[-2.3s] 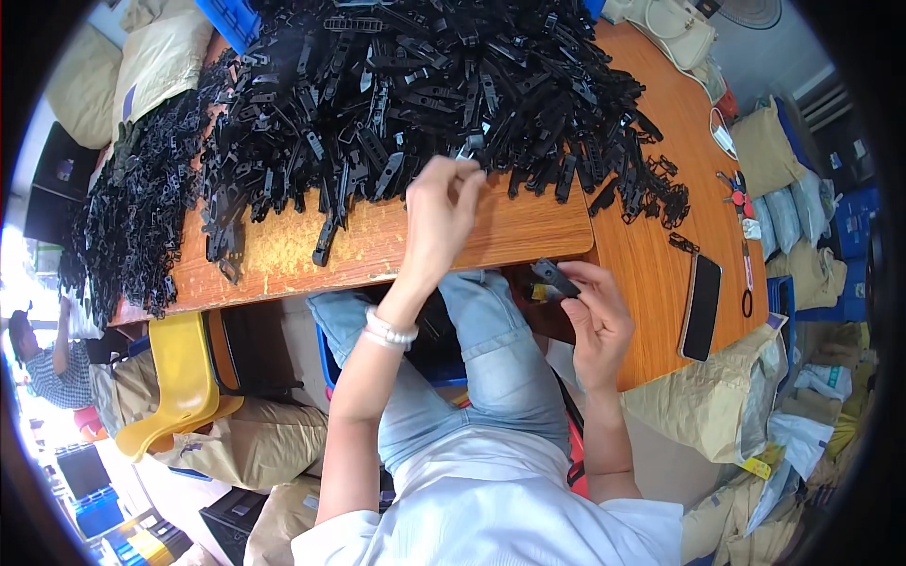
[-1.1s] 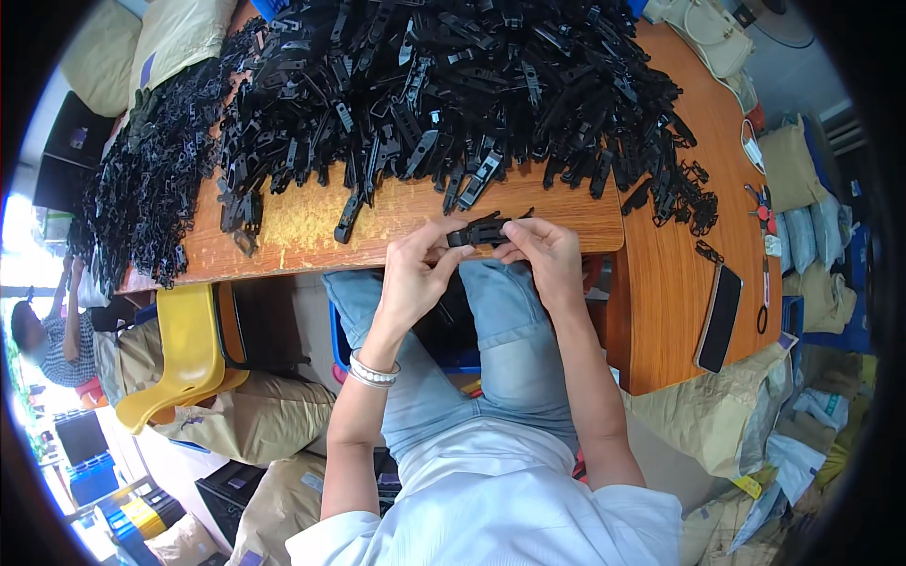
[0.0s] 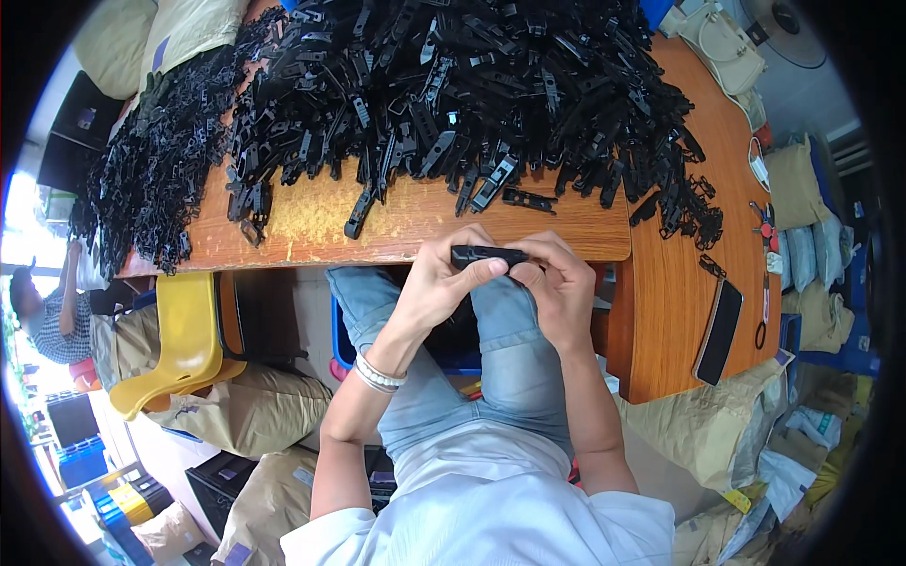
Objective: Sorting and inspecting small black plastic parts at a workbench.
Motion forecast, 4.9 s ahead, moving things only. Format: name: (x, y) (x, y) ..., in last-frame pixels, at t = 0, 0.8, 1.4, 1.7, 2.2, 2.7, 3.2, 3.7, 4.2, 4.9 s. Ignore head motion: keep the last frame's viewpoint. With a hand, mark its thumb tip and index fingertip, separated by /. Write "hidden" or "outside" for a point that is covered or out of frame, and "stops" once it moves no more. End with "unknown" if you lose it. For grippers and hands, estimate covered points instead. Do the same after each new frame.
black plastic buckle piece: (493, 258) (513, 259) (491, 281) hidden hidden hidden hidden hidden hidden hidden
black plastic base strip: hidden (513, 232) (498, 267) hidden hidden hidden hidden hidden hidden hidden
black plastic loop frame: hidden hidden hidden hidden hidden (297, 180) (411, 229) (521, 276) (509, 289) (566, 261)
small black plastic clip: hidden hidden hidden hidden hidden hidden (685, 246) (568, 288) (528, 286) hidden
left hand: (503, 261)/(494, 263) (492, 249)/(493, 223) (487, 298)/(488, 259) (291, 220)/(286, 217) (278, 188)/(271, 191) (307, 183)/(293, 158) (419, 243)/(418, 216) (521, 296)/(525, 260) (512, 305)/(518, 269) (508, 200)/(503, 190)
right hand: (506, 272)/(507, 248) (535, 265)/(536, 245) (516, 279)/(510, 250) (483, 297)/(466, 278) (514, 301)/(503, 287) (677, 237)/(679, 229) (672, 241)/(685, 243) (568, 292)/(582, 276) (525, 307)/(529, 295) (585, 276)/(579, 268)

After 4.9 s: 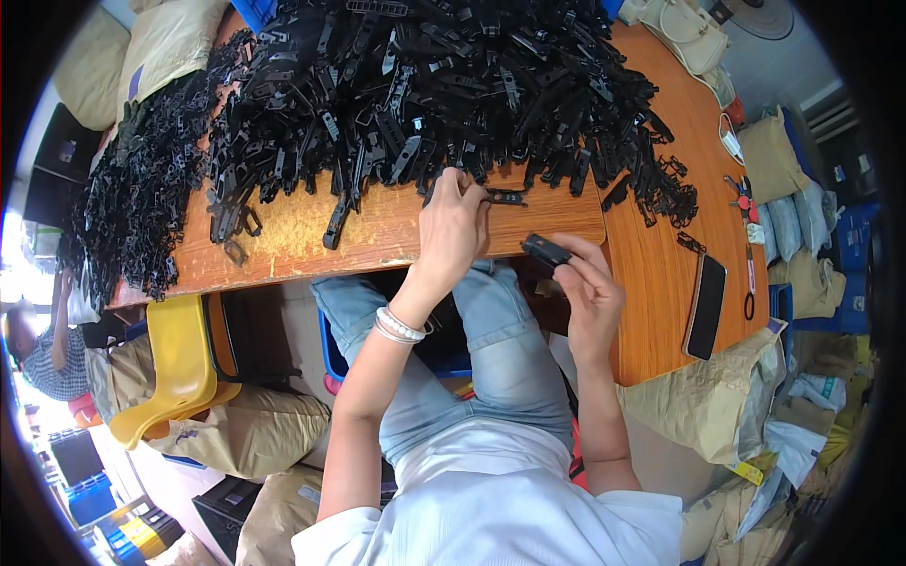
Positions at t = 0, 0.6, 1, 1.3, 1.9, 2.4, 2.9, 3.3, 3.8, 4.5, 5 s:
black plastic loop frame: (544, 250) (521, 252) (500, 259) (512, 257) (513, 273) (505, 252) (500, 253) (490, 256) (476, 290) hidden hidden
black forked plastic lever: (500, 197) (515, 242) (487, 255) (498, 254) hidden hidden hidden hidden hidden hidden hidden
black plastic base strip: hidden hidden hidden hidden hidden (479, 213) (478, 236) (488, 236) (478, 279) hidden hidden
black plastic loop frame: (251, 221) (251, 221) (251, 221) (251, 221) (251, 221) (251, 221) (251, 221) (251, 221) (251, 221) (328, 221) (399, 224)
left hand: (482, 197)/(476, 188) (507, 233)/(507, 261) (516, 265)/(510, 271) (438, 187)/(428, 189) (476, 184)/(483, 163) (484, 245)/(474, 229) (473, 224)/(475, 230) (490, 269)/(481, 235) (474, 313)/(467, 277) (253, 212)/(248, 215) (402, 234)/(386, 204)
right hand: (563, 263)/(557, 257) (536, 256)/(542, 250) (521, 271)/(522, 248) (536, 263)/(530, 253) (533, 277)/(527, 266) (532, 244)/(515, 231) (525, 243)/(513, 236) (509, 255)/(507, 243) (493, 294)/(488, 273) (568, 291)/(564, 276) (633, 240)/(637, 236)

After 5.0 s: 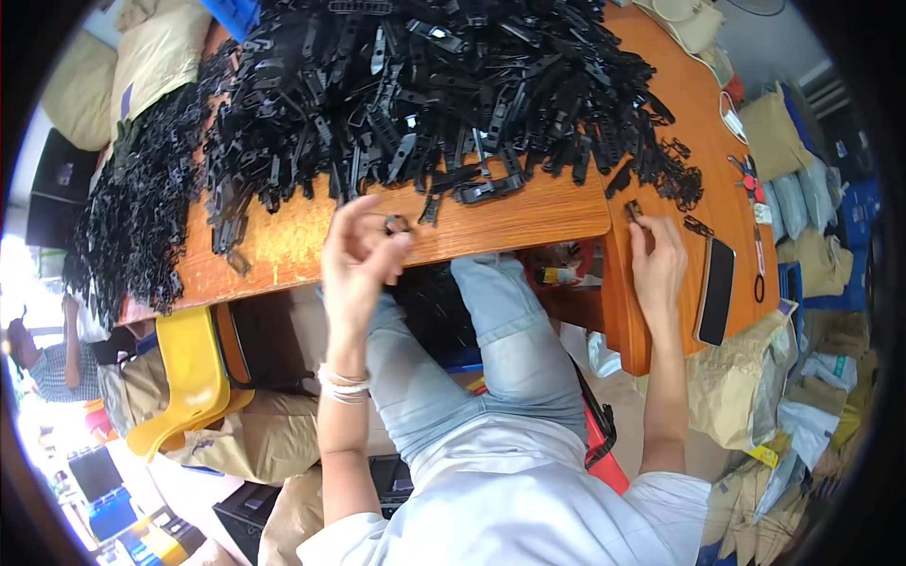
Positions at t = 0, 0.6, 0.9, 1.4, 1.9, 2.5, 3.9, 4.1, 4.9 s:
black plastic loop frame: (395, 225) (481, 283) (474, 294) (468, 315) (562, 268) (514, 243) (517, 257) (519, 258) (530, 255)
small black plastic clip: (634, 211) (488, 311) (483, 312) hidden hidden hidden hidden hidden hidden
black forked plastic lever: hidden hidden hidden hidden hidden (496, 233) (498, 250) (500, 251) (513, 249)
left hand: (399, 235)/(381, 205) (480, 279)/(498, 266) (459, 298)/(482, 264) (466, 269)/(498, 300) (439, 191)/(435, 174) (474, 222)/(481, 246) (476, 223)/(496, 268) (480, 228)/(493, 277) (495, 198)/(492, 182)
right hand: (636, 226)/(640, 221) (512, 308)/(507, 298) (503, 312)/(500, 301) (505, 318)/(487, 307) (568, 279)/(564, 269) (538, 245)/(533, 244) (541, 258)/(536, 262) (541, 263)/(539, 264) (552, 257)/(543, 245)

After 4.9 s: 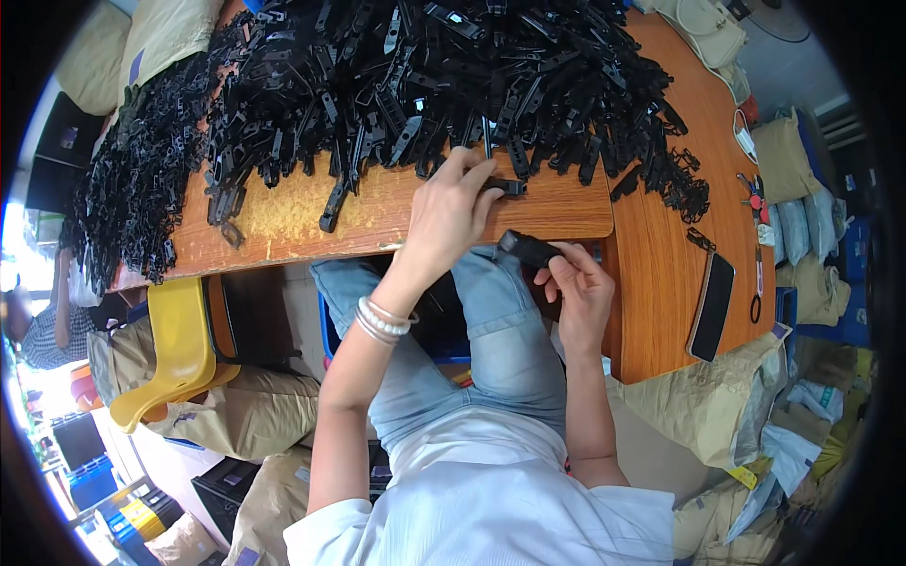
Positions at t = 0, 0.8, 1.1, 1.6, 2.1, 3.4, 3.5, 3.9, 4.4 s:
black plastic loop frame: (531, 250) (492, 265) (491, 272) (449, 285) hidden hidden hidden hidden hidden
black plastic base strip: (497, 185) (487, 244) (487, 263) hidden hidden hidden hidden hidden hidden
black plastic loop frame: (232, 235) (232, 235) (232, 235) (232, 235) (228, 236) (487, 256) (514, 268) (519, 282) (558, 244)
small black plastic clip: hidden hidden hidden hidden hidden (715, 275) (611, 268) (530, 286) hidden
left hand: (501, 190)/(499, 173) (485, 274)/(485, 240) (480, 292)/(482, 250) (381, 263)/(377, 241) (232, 239)/(224, 251) (482, 278)/(479, 233) (508, 290)/(508, 246) (522, 308)/(525, 262) (473, 191)/(475, 181)
right hand: (553, 255)/(545, 242) (513, 271)/(522, 243) (510, 268)/(512, 244) (468, 290)/(462, 267) (603, 255)/(597, 247) (699, 255)/(701, 250) (639, 270)/(639, 266) (541, 288)/(544, 281) (572, 262)/(564, 251)

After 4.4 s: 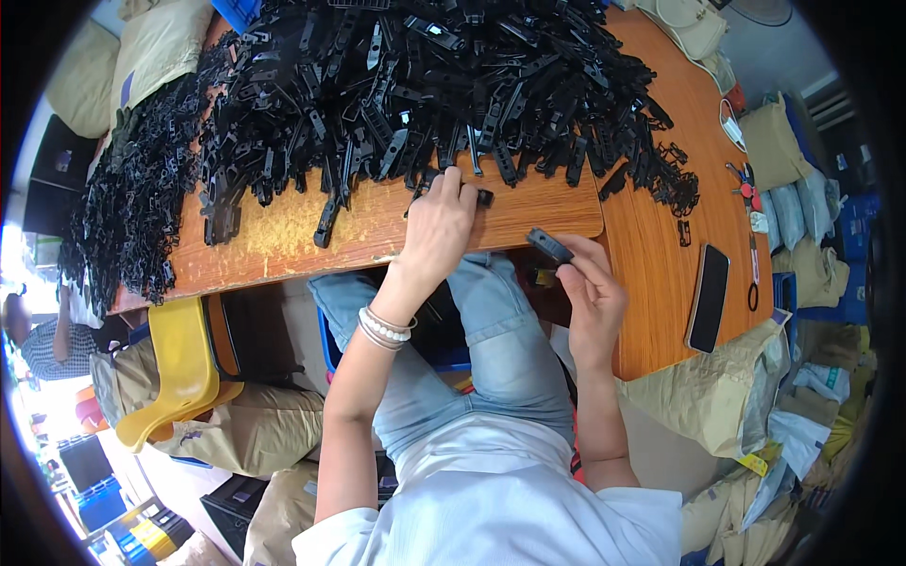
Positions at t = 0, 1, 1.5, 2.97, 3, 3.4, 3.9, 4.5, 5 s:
black plastic loop frame: (549, 246) (512, 257) (619, 259) (452, 309) (441, 309) hidden hidden hidden hidden
black forked plastic lever: (470, 195) (496, 255) (609, 250) hidden hidden hidden hidden hidden hidden
black plastic loop frame: hidden hidden hidden hidden hidden (238, 216) (337, 206) (497, 300) (549, 250)
small black plastic clip: (684, 232) (684, 232) (684, 232) (684, 232) (684, 232) (684, 232) (681, 229) (522, 294) hidden
left hand: (464, 199)/(466, 189) (530, 267)/(519, 273) (589, 173)/(574, 169) (434, 261)/(433, 246) (397, 247)/(395, 239) (238, 220)/(227, 223) (344, 211)/(346, 213) (506, 266)/(519, 283) (418, 203)/(413, 199)
right hand: (565, 263)/(557, 252) (534, 272)/(538, 258) (634, 276)/(631, 260) (492, 301)/(481, 276) (488, 303)/(475, 280) (522, 302)/(510, 290) (681, 235)/(686, 233) (520, 317)/(515, 298) (563, 269)/(550, 261)

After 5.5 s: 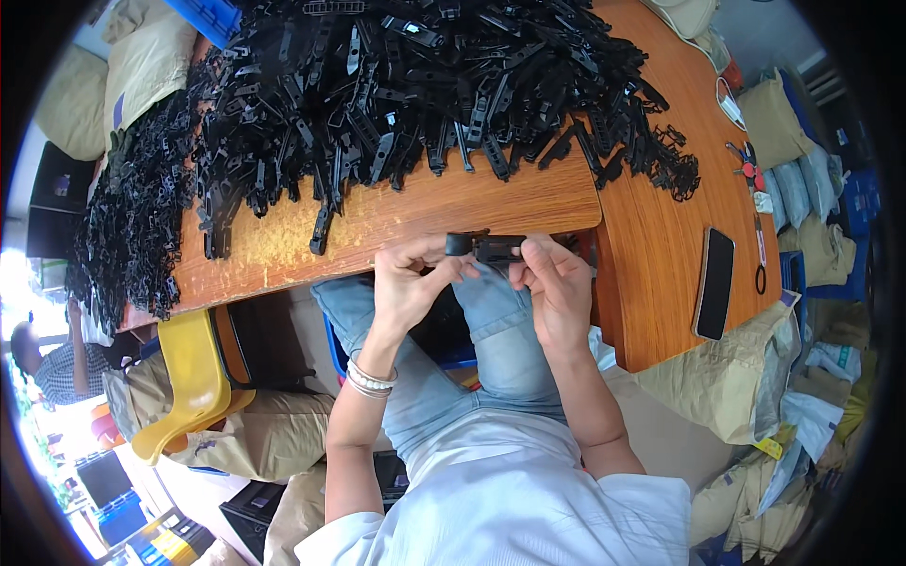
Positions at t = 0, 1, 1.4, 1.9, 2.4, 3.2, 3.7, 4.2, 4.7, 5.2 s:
black plastic loop frame: (495, 249) (542, 250) (529, 254) (481, 243) (471, 241) (454, 292) hidden hidden hidden hidden
black forked plastic lever: (469, 245) (528, 246) hidden hidden hidden hidden hidden hidden hidden hidden
black plastic base strip: hidden hidden hidden (462, 227) (455, 221) (456, 278) hidden hidden hidden hidden
black plastic loop frame: hidden hidden hidden hidden (274, 224) (274, 224) (261, 232) (321, 220) (524, 276) (559, 276)
small black plastic clip: hidden hidden hidden hidden hidden hidden hidden (678, 169) (538, 262) hidden
left hand: (456, 256)/(466, 244) (512, 195)/(506, 198) (456, 181)/(440, 188) (453, 245)/(460, 249) (469, 256)/(454, 225) (451, 311)/(438, 275) (268, 226)/(258, 233) (329, 230)/(321, 235) (513, 251)/(540, 255) (505, 238)/(491, 240)
right hand: (529, 243)/(514, 254) (565, 251)/(556, 239) (552, 254)/(545, 242) (505, 234)/(498, 223) (494, 233)/(491, 219) (467, 287)/(461, 261) (502, 276)/(491, 266) (677, 185)/(675, 174) (559, 278)/(554, 266) (575, 288)/(573, 280)

